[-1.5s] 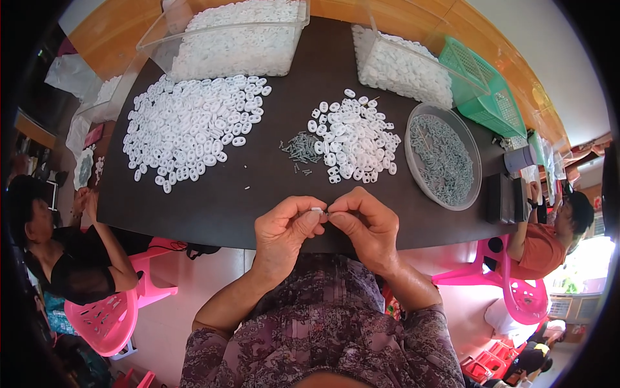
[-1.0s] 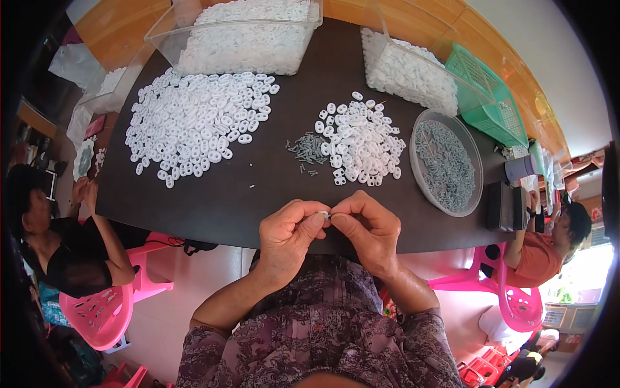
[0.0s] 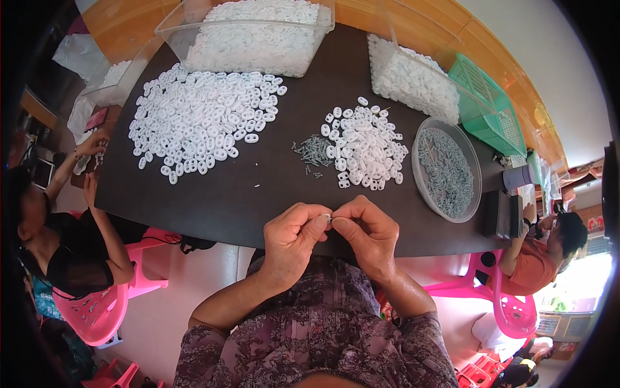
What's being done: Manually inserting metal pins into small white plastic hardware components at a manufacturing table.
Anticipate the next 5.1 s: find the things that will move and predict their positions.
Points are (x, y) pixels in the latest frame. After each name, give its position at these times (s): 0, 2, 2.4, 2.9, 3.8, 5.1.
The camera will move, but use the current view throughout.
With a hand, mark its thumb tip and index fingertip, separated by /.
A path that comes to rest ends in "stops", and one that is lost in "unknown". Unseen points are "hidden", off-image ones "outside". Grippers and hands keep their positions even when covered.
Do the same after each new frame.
small metal pin: (332, 218) (333, 215) (332, 216) (330, 218) (330, 214) (332, 206)
white oval plastic cover: (399, 178) (399, 178) (399, 175) (408, 185) (393, 203) (349, 209)
left hand: (325, 218)/(329, 215) (324, 213)/(329, 208) (323, 216)/(328, 210) (321, 217)/(326, 210) (321, 214)/(326, 208) (322, 206)/(327, 197)
right hand: (336, 221)/(337, 218) (393, 190)/(398, 184) (394, 189)/(402, 184) (403, 199)/(410, 191) (392, 211)/(398, 204) (346, 215)/(346, 201)

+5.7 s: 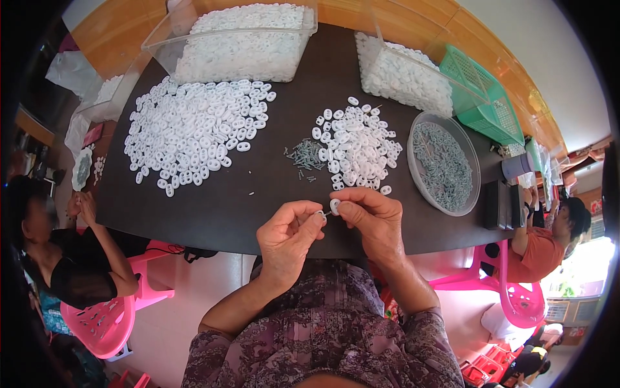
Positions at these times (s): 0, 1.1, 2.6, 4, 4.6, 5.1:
white plastic base piece: (321, 215) (321, 215) (322, 219) (316, 223) (312, 227) (312, 230)
white oval plastic cover: (335, 207) (327, 209) (323, 213) (318, 220) (313, 224) (313, 228)
left hand: (320, 216)/(319, 205) (318, 217)/(317, 209) (314, 218)/(317, 201) (307, 222)/(311, 207) (301, 230)/(306, 212) (301, 231)/(307, 219)
right hand: (341, 206)/(336, 195) (334, 211)/(334, 201) (323, 227)/(328, 205) (310, 230)/(323, 210) (304, 235)/(317, 211) (306, 235)/(317, 214)

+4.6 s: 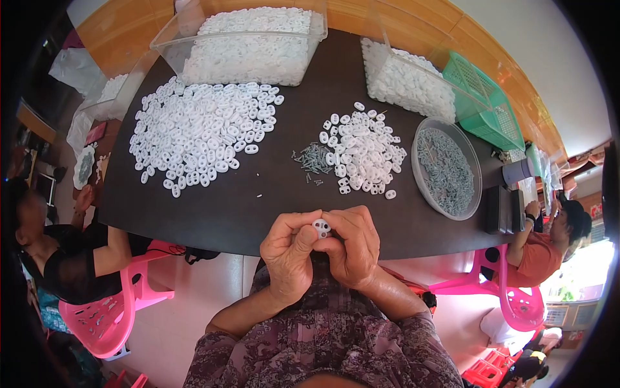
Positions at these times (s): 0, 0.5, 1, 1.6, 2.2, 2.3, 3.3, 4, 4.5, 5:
right hand: (312, 238)/(326, 214) (314, 238)/(326, 217) (325, 230)/(327, 215) (331, 223)/(328, 216) (327, 223)/(327, 215) (327, 223)/(327, 215) (316, 238)/(323, 215) (311, 237)/(323, 217) (309, 235)/(321, 219) (318, 229)/(328, 216)

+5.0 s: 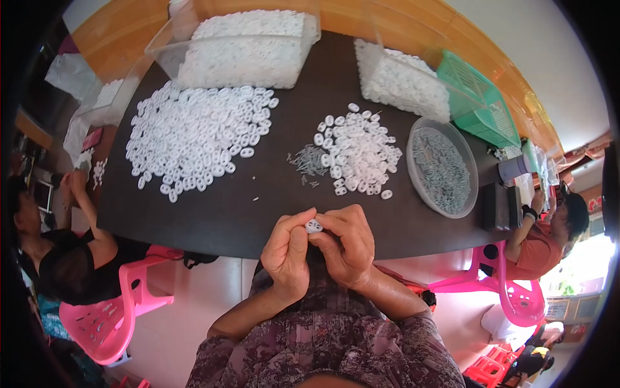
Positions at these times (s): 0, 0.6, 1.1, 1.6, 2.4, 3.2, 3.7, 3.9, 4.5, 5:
white plastic base piece: (340, 190) (340, 190) (340, 190) (340, 190) (340, 190) (324, 208) (325, 209) (323, 209) (318, 213) (314, 210)
small metal pin: hidden hidden hidden (309, 186) hidden hidden hidden hidden (328, 216) (323, 210)
left hand: (298, 228)/(308, 214) (294, 201)/(294, 189) (293, 204)/(294, 195) (296, 198)/(296, 187) (314, 194)/(311, 190) (317, 213)/(325, 204) (323, 214)/(319, 213) (324, 210)/(321, 211) (316, 211)/(315, 206) (318, 212)/(318, 208)
right hand: (311, 232)/(320, 218) (456, 61)/(457, 57) (318, 190)/(316, 185) (319, 189)/(323, 185) (337, 176)/(338, 171) (384, 189)/(381, 184) (351, 215)/(351, 203) (343, 215)/(344, 204) (335, 217)/(338, 204) (334, 213)/(336, 201)

